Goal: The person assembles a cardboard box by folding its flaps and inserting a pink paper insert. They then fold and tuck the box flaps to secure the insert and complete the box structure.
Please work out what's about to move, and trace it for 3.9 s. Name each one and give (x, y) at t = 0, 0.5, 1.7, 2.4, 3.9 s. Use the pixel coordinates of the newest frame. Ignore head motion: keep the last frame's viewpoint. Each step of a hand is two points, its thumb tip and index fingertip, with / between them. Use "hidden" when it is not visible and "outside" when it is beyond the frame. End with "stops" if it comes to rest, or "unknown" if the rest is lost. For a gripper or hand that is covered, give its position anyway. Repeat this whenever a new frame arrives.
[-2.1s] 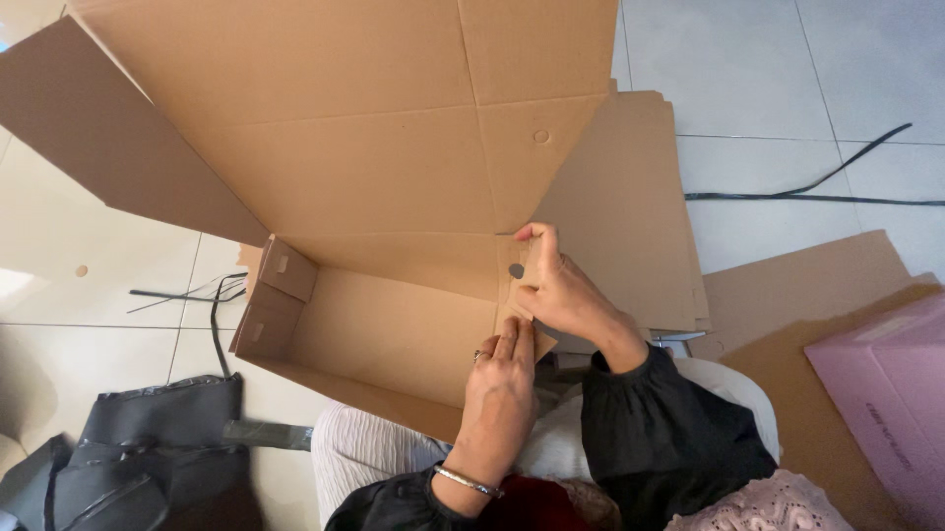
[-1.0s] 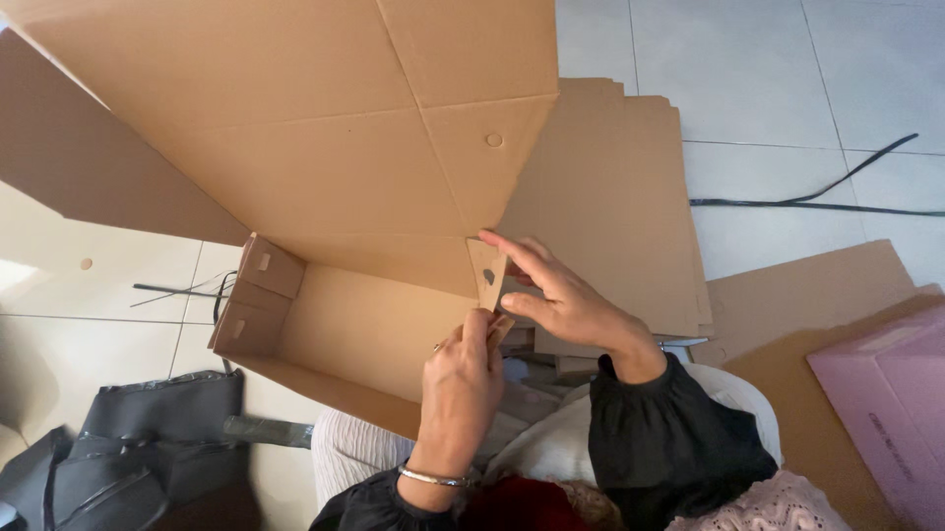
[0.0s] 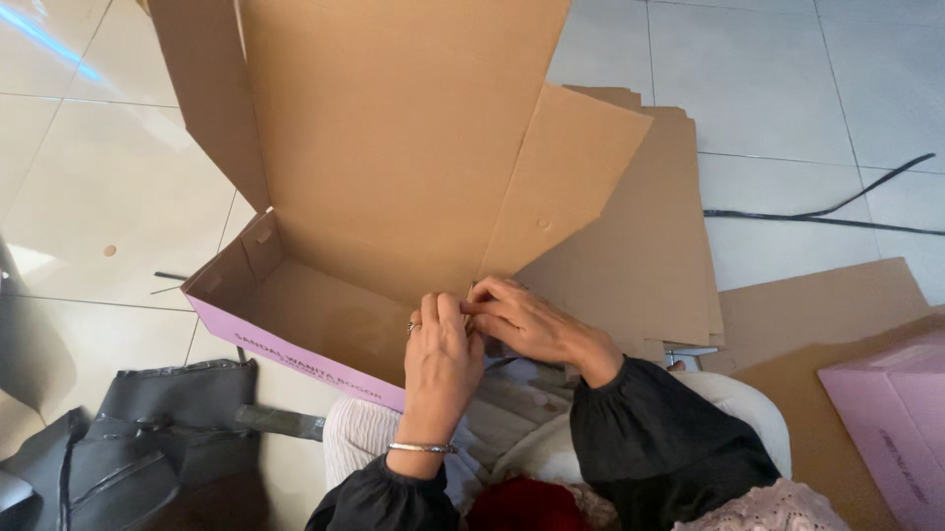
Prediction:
pink and brown cardboard shoe box with scalloped lid: (376, 236) (372, 235) (376, 198) (364, 201) (432, 200)
left hand: (468, 327)/(459, 313) (482, 337)/(462, 310) (443, 308)/(450, 295) (448, 306)/(450, 291) (474, 290)/(474, 289)
right hand: (474, 322)/(464, 316) (472, 311)/(462, 298) (474, 333)/(458, 291) (485, 282)/(486, 265) (484, 288)/(485, 277)

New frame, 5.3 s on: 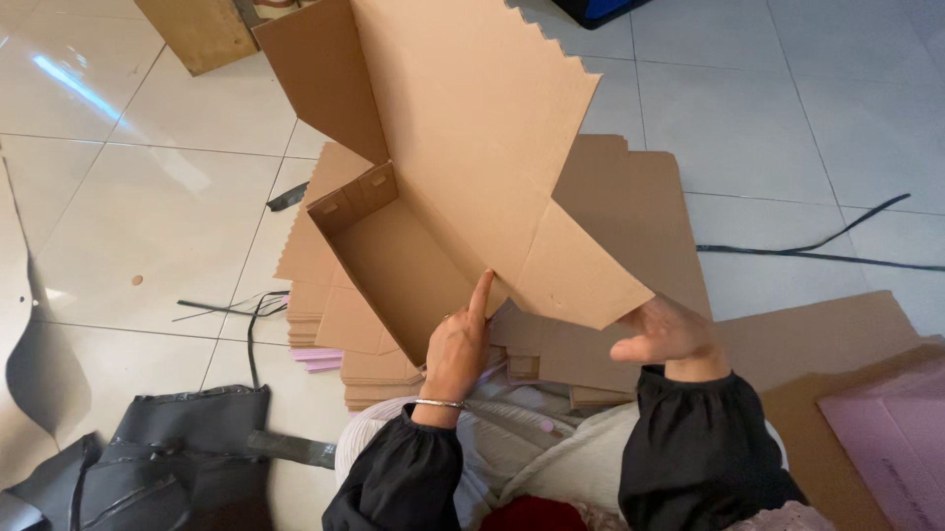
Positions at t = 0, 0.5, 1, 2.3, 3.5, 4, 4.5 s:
pink and brown cardboard shoe box with scalloped lid: (443, 214) (462, 210) (459, 206) (484, 231) (493, 243) (489, 252) (483, 256)
left hand: (479, 324)/(482, 269) (564, 317)/(522, 238) (525, 296)/(525, 284) (287, 247)/(266, 230) (378, 195)/(358, 190) (342, 166)/(312, 115) (344, 164)/(340, 118)
right hand: (614, 351)/(591, 278) (597, 220)/(553, 155) (561, 155)/(526, 149) (605, 163)/(599, 123) (593, 184)/(594, 156) (650, 135)/(673, 52) (636, 140)/(650, 85)

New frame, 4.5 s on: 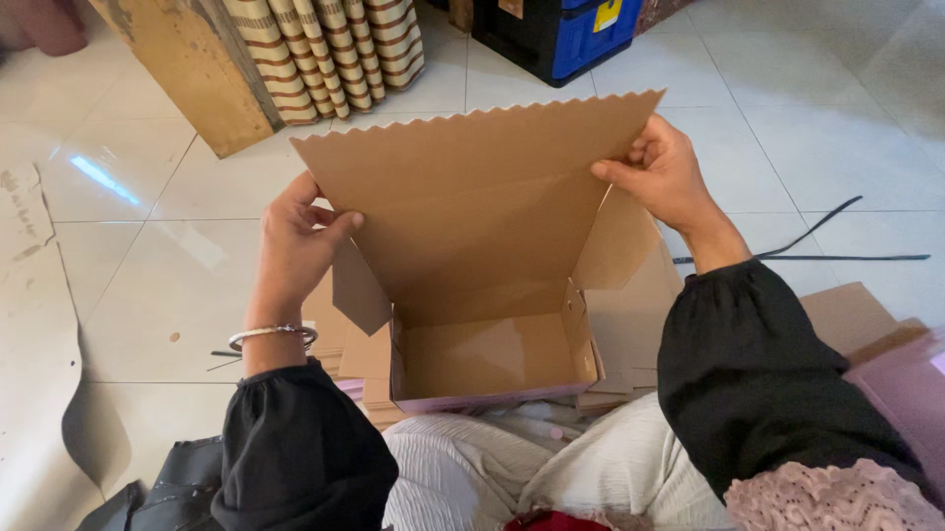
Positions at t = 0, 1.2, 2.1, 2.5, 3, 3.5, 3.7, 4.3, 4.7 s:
pink and brown cardboard shoe box with scalloped lid: (480, 280) (483, 290) (439, 279) (451, 281) (454, 295) (475, 316) (481, 311) (494, 299) (492, 295)
left hand: (357, 213)/(352, 177) (353, 227)/(356, 228) (342, 233)/(347, 228) (369, 219)/(379, 205) (400, 241)/(417, 227) (440, 270)/(458, 247) (454, 272)/(468, 252) (464, 259)/(486, 232) (426, 252)/(449, 221)
right hand: (598, 171)/(602, 127) (618, 182)/(586, 186) (528, 212)/(535, 186) (527, 209)/(534, 199) (436, 241)/(433, 227) (469, 260)/(486, 243) (508, 226)/(552, 243) (492, 224)/(536, 238) (488, 215)/(534, 220)

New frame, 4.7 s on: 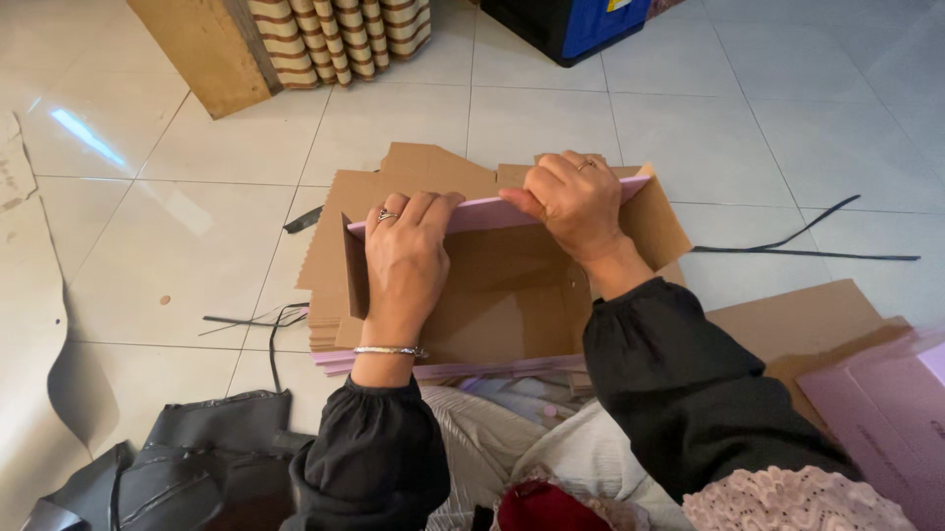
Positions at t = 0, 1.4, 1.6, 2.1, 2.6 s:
pink and brown cardboard shoe box with scalloped lid: (495, 273) (487, 258) (481, 265) (455, 295) (437, 308)
left hand: (432, 224)/(458, 194) (550, 327)/(563, 308) (570, 308)/(562, 292) (576, 273)/(557, 287) (552, 298)/(541, 305)
right hand: (497, 190)/(543, 198) (615, 273)/(608, 269) (585, 278)/(586, 260) (562, 286)/(563, 288) (555, 292)/(567, 329)

